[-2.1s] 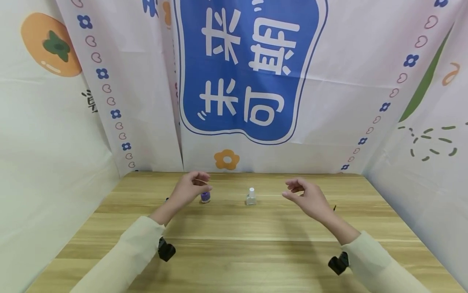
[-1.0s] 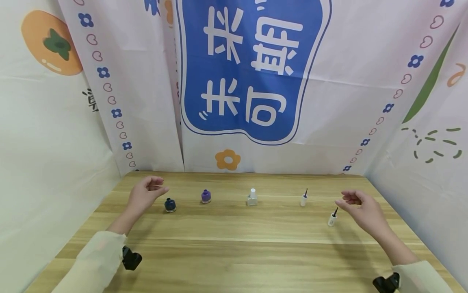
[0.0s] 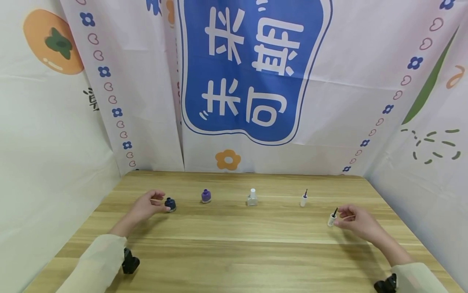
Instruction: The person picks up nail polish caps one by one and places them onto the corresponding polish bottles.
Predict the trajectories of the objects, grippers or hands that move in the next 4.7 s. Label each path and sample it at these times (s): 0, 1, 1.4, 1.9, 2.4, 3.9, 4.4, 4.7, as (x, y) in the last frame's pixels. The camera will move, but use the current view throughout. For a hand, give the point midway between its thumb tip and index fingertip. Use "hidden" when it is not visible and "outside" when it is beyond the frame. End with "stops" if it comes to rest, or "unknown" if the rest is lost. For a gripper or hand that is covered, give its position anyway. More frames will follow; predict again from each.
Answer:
dark blue nail polish bottle: (170, 205) (171, 205) (170, 205) (170, 200) (178, 198) (214, 209) (228, 212) (232, 213)
white cap with dark blue brush: (332, 219) (333, 219) (332, 219) (336, 216) (334, 209) (300, 204) (287, 205) (279, 207)
left hand: (162, 201) (164, 205) (164, 205) (165, 202) (173, 199) (207, 211) (222, 214) (226, 214)
right hand: (329, 216) (325, 220) (325, 220) (328, 218) (323, 211) (291, 204) (278, 206) (269, 208)

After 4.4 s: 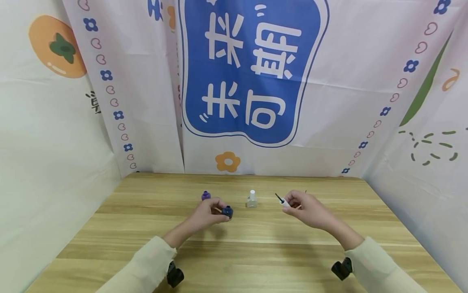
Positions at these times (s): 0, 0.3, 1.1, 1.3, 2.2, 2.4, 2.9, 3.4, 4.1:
dark blue nail polish bottle: (227, 212) (231, 214) (238, 215) (238, 215) (239, 217) (239, 217) (240, 220) stops
white cap with dark blue brush: (285, 204) (276, 206) (264, 207) (262, 208) (259, 210) (257, 209) (254, 207) (252, 206) (249, 208)
left hand: (222, 214) (226, 215) (233, 216) (233, 216) (233, 218) (234, 219) (235, 220) stops
right hand: (277, 207) (268, 209) (257, 210) (255, 211) (251, 212) (250, 212) (245, 208) (242, 208) (240, 211)

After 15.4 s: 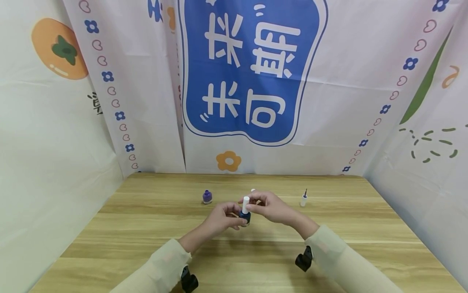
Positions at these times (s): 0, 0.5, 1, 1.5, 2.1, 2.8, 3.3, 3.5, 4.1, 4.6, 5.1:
dark blue nail polish bottle: (245, 217) (245, 216) (246, 217) (246, 217) (245, 217) (244, 217) (242, 214) (241, 209) (237, 205) (233, 205) (231, 206)
white cap with dark blue brush: (246, 203) (247, 203) (247, 202) (247, 203) (245, 203) (246, 202) (244, 200) (243, 196) (238, 193) (235, 194) (232, 195)
left hand: (240, 218) (240, 218) (240, 219) (240, 217) (240, 217) (239, 218) (238, 213) (237, 209) (233, 205) (229, 205) (226, 205)
right hand: (236, 204) (238, 205) (240, 206) (236, 203) (237, 206) (239, 206) (236, 202) (236, 200) (230, 196) (227, 196) (225, 197)

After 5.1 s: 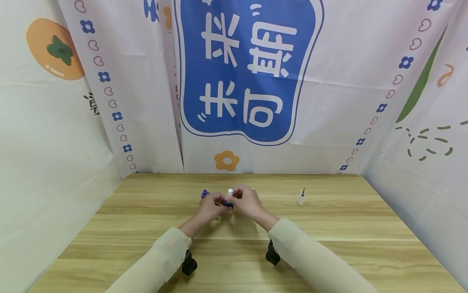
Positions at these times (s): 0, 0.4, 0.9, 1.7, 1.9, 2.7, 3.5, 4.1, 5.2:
left hand: (224, 205) (223, 206) (222, 208) (221, 209) (221, 209) (220, 210) (214, 203) (198, 200) (198, 197)
right hand: (222, 197) (221, 199) (220, 199) (219, 201) (218, 201) (216, 202) (222, 197) (244, 194) (290, 201)

